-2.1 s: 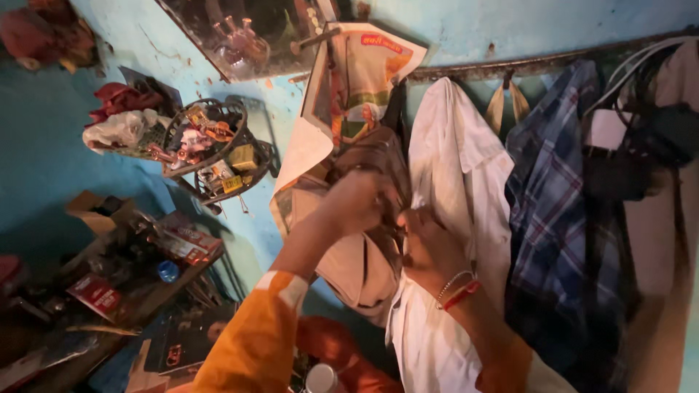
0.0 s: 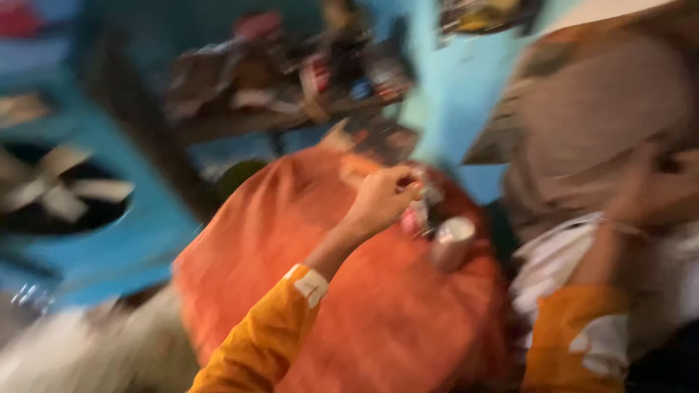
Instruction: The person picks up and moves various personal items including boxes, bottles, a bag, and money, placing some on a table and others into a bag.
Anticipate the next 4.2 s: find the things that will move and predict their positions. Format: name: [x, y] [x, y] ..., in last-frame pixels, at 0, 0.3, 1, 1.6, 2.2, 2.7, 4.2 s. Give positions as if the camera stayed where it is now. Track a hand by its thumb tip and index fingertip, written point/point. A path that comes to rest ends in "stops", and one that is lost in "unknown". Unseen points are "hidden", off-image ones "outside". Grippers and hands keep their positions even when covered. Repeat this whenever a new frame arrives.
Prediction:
left hand: [418, 188]/[419, 182] [311, 256]/[316, 252] outside outside outside outside outside
right hand: [632, 142]/[655, 153] [420, 157]/[448, 142] outside outside outside outside outside

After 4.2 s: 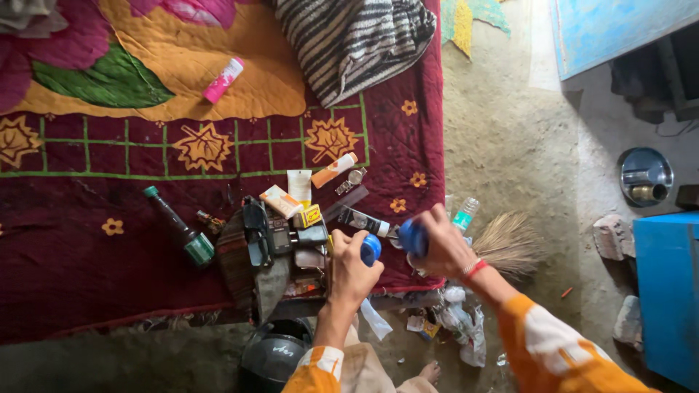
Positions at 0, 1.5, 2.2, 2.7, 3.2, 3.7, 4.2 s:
wide blue jar: [414, 237] [460, 276] outside outside outside outside outside
small blue bottle: [370, 250] [499, 247] outside outside outside outside outside
dark bottle with green cap: [183, 230] [345, 210] outside outside outside outside outside
left hand: [377, 262]/[366, 233] [360, 223]/[340, 206] outside outside outside outside outside
right hand: [414, 260]/[413, 217] [462, 294]/[503, 222] outside outside outside outside outside

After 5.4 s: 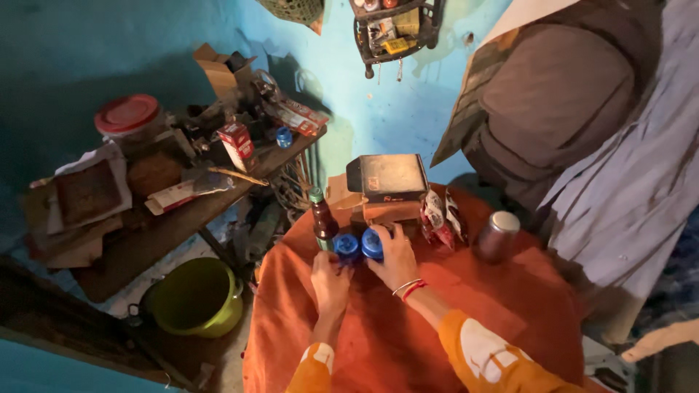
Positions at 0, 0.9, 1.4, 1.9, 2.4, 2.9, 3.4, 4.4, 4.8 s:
red Restora Gold carton: [237, 146] [237, 146] [239, 149] [253, 170] [287, 250] [302, 251] [302, 251] hidden hidden
left hand: [347, 265]/[333, 255] [237, 143]/[212, 130] [251, 136]/[236, 123] [252, 171]/[237, 144] [296, 250]/[273, 219] [311, 256]/[254, 224] outside unknown
right hand: [368, 260]/[371, 225] [239, 182]/[244, 151] [279, 233]/[277, 205] [269, 273]/[270, 238] [317, 323]/[321, 274] [324, 334]/[321, 297] outside unknown

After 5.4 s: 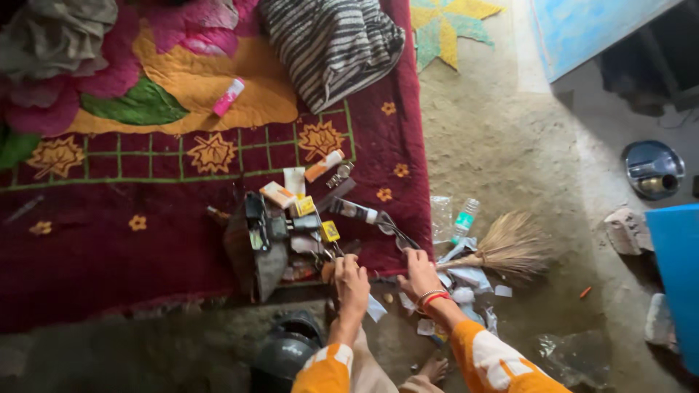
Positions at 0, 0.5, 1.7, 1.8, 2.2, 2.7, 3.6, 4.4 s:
black tube with white cap: [353, 210] [364, 212] [387, 220] [393, 227] [392, 222] [386, 221] [414, 228] [418, 226]
orange and white tube: [324, 165] [324, 165] [370, 231] [377, 240] [377, 242] [372, 244] [378, 251] [392, 225]
white tube with yellow band: [294, 182] [294, 182] [294, 182] [294, 182] [318, 169] [357, 234] [373, 215] [387, 203]
left hand: [362, 266]/[355, 257] [358, 208]/[358, 198] [362, 211]/[365, 212] [318, 175]/[313, 172] [315, 170]/[312, 166] [335, 217]/[342, 216] [364, 248]/[385, 253] [383, 238]/[381, 218]
right hand: [399, 279]/[404, 250] [378, 241]/[380, 214] [370, 216]/[367, 213] [374, 227]/[376, 222] [366, 224]/[371, 218] [363, 237]/[363, 234] [398, 223]/[380, 216] [411, 208]/[395, 204]

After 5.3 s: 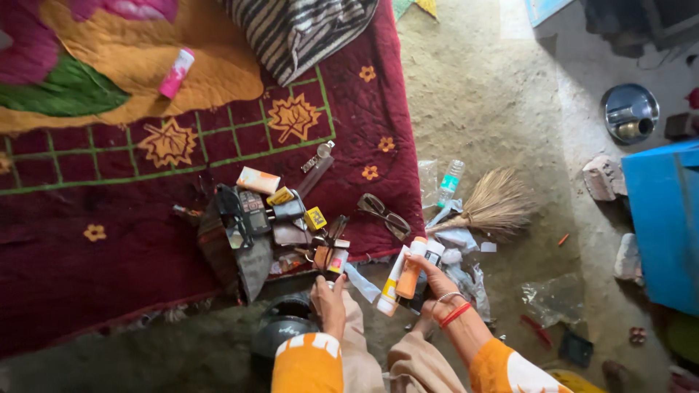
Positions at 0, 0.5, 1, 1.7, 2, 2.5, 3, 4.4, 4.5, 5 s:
black tube with white cap: [426, 272] [531, 316] outside outside outside outside outside outside outside outside
orange and white tube: [411, 269] [513, 305] outside outside outside outside outside outside outside outside
white tube with yellow band: [392, 283] [495, 313] outside outside outside outside outside outside stops
small brown bottle with white cap: [335, 265] [373, 251] outside outside outside outside outside stops
left hand: [343, 280]/[327, 284] [388, 264]/[372, 260] outside outside outside outside outside outside outside outside
right hand: [409, 257]/[406, 261] [524, 294]/[511, 287] outside outside outside outside outside outside outside outside

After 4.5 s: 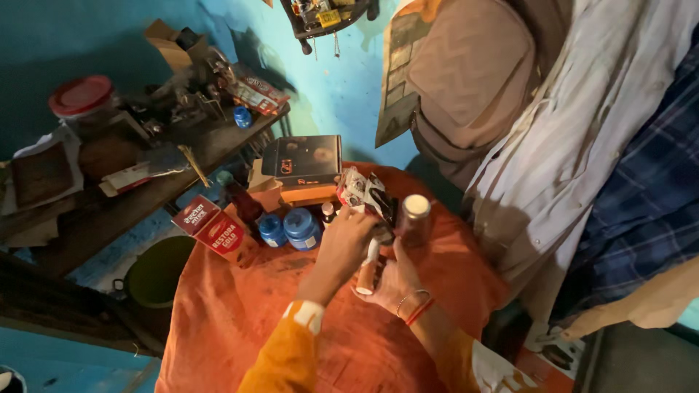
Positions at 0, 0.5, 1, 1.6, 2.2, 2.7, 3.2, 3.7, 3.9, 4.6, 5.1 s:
black tube with white cap: [379, 231] [378, 222] [378, 220] [368, 235] [360, 224] [368, 215] [352, 221] [358, 224] [360, 225] [361, 226] [355, 229]
orange and white tube: [368, 269] [379, 271] [377, 265] [345, 248] [340, 233] stops
left hand: [370, 233]/[374, 224] [373, 207]/[376, 205] [370, 216]/[375, 199] [349, 252]/[341, 235] [342, 235]/[333, 221] [341, 233]/[331, 217] [339, 238]/[327, 220] [341, 240]/[329, 223] [341, 241]/[331, 225] [340, 244]/[324, 226] [339, 249]/[327, 230]
right hand: [400, 239]/[376, 250] [375, 269]/[375, 259] [372, 264]/[375, 251] [368, 266]/[366, 249] [365, 243]/[376, 230] [368, 237]/[377, 235] [362, 247]/[370, 236] [368, 252]/[375, 233] [367, 253]/[374, 232] [367, 257]/[372, 241] [364, 253]/[369, 241]

